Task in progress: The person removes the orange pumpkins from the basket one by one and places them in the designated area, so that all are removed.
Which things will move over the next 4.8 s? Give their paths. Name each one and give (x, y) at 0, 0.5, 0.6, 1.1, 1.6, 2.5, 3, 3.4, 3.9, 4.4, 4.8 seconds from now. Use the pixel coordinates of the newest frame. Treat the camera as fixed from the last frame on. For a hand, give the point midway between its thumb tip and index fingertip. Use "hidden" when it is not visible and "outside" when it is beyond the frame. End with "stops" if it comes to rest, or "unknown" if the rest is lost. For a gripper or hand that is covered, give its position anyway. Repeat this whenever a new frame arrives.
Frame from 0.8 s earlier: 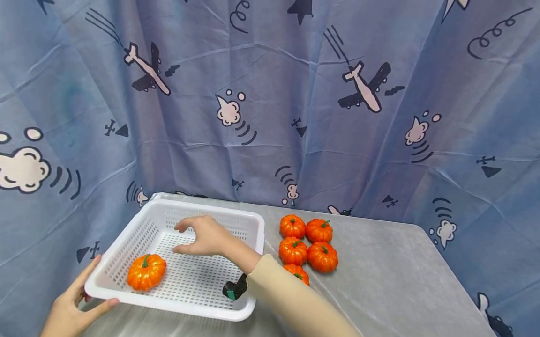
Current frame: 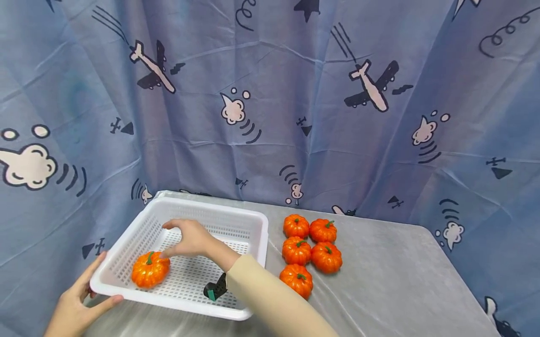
small orange pumpkin: (150, 270) (150, 270) (150, 270) (150, 270) (149, 271) (148, 265) (148, 250) (156, 241) (173, 245) (194, 248) (218, 253)
right hand: (171, 240) (173, 247) (172, 250) (171, 262) (168, 265) (167, 259) (167, 247) (177, 239) (193, 243) (213, 247) (237, 252)

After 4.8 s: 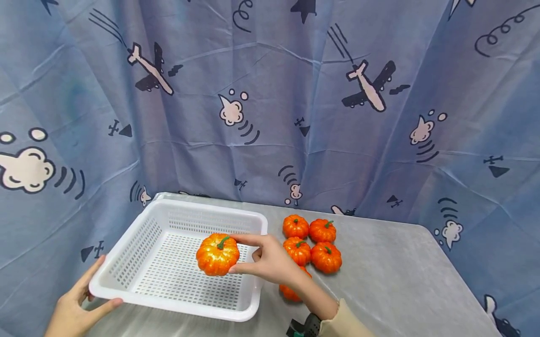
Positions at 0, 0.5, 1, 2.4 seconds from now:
small orange pumpkin: (218, 255) (244, 261) (271, 261) (334, 282)
right hand: (236, 253) (262, 260) (289, 263) (353, 285)

